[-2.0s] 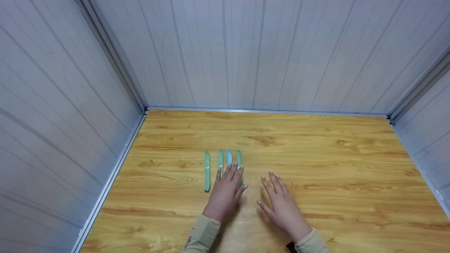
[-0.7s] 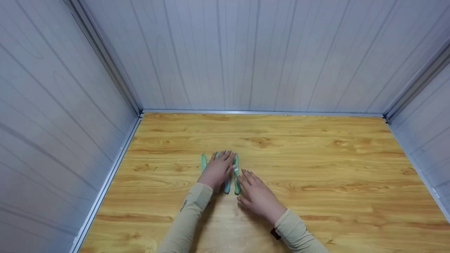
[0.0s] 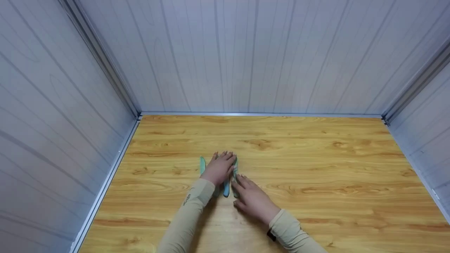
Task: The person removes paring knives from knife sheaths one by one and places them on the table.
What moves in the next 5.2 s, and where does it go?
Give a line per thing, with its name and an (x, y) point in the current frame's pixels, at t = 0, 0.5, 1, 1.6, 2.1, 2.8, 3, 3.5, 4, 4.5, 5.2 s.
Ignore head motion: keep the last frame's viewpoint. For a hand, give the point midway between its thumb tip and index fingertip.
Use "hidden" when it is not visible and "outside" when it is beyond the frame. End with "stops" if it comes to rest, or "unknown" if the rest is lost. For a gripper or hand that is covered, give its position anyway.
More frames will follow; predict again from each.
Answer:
green-handled paring knife: (236, 179) (236, 179) (236, 179) (236, 176) (237, 176) (240, 174) (241, 174) (244, 174) (246, 178) (249, 181) (253, 186)
green knife sheath: (236, 165) (236, 165) (236, 165) (235, 166) (236, 166) (238, 164) (238, 164) (240, 165) (242, 170) (245, 175) (249, 182)
right hand: (231, 189) (231, 192) (231, 190) (231, 187) (234, 186) (236, 182) (237, 182) (240, 183) (247, 190) (254, 195) (260, 199)

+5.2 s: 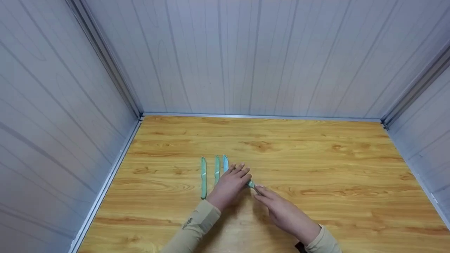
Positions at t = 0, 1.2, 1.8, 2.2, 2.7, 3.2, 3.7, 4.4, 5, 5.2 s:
green-handled paring knife: (253, 186) (259, 188) (261, 187) (264, 187) (267, 191) stops
green knife sheath: (249, 183) (253, 186) (255, 187) (257, 188) (259, 191) (254, 189) stops
left hand: (246, 179) (250, 183) (255, 184) (258, 185) (260, 188) stops
right hand: (259, 199) (260, 200) (264, 193) (266, 190) (269, 190) stops

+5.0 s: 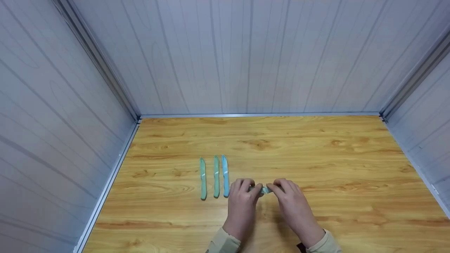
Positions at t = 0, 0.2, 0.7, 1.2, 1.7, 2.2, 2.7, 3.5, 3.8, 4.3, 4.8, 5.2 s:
green-handled paring knife: (268, 190) (268, 190) (268, 189) (267, 189) (267, 189) (268, 189) (269, 190) (271, 189) (272, 189) (273, 190) (277, 188) (279, 188)
left hand: (261, 188) (260, 188) (259, 188) (259, 188) (258, 187) (257, 188) (257, 188) (255, 188) (256, 188) (256, 189) (251, 188) (250, 188)
right hand: (271, 189) (271, 189) (272, 189) (271, 189) (270, 189) (271, 189) (271, 189) (274, 188) (274, 188) (274, 188) (280, 187) (281, 187)

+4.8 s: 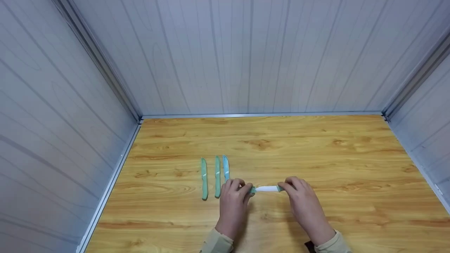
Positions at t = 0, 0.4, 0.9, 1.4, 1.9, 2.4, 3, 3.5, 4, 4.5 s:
green knife sheath: (249, 190) (248, 189) (249, 189) (252, 192) (255, 193) (256, 197) (254, 200) (257, 195) (259, 192) (256, 191)
left hand: (252, 188) (251, 188) (251, 188) (256, 191) (257, 190) (257, 195) (259, 197) (260, 192) (256, 189) (253, 188)
right hand: (281, 188) (283, 187) (282, 187) (281, 191) (279, 191) (275, 193) stops

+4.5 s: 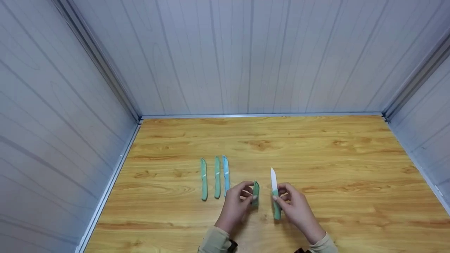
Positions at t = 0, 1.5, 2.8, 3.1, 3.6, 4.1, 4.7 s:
green-handled paring knife: (276, 192) (262, 179) (255, 175) stops
green knife sheath: (256, 192) (248, 176) stops
left hand: (253, 189) (245, 171) stops
right hand: (272, 192) (259, 178) (252, 174) (252, 174) (253, 174) (253, 174) (258, 178)

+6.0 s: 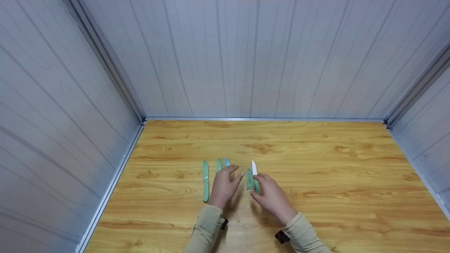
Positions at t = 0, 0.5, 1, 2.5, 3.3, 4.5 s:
blue sheathed paring knife: (227, 163) (227, 163) (227, 163) (227, 163) (225, 175) (229, 170)
left hand: (239, 168) (231, 167) stops
right hand: (250, 182) (239, 188) (231, 193) (223, 191) (222, 188) (230, 182)

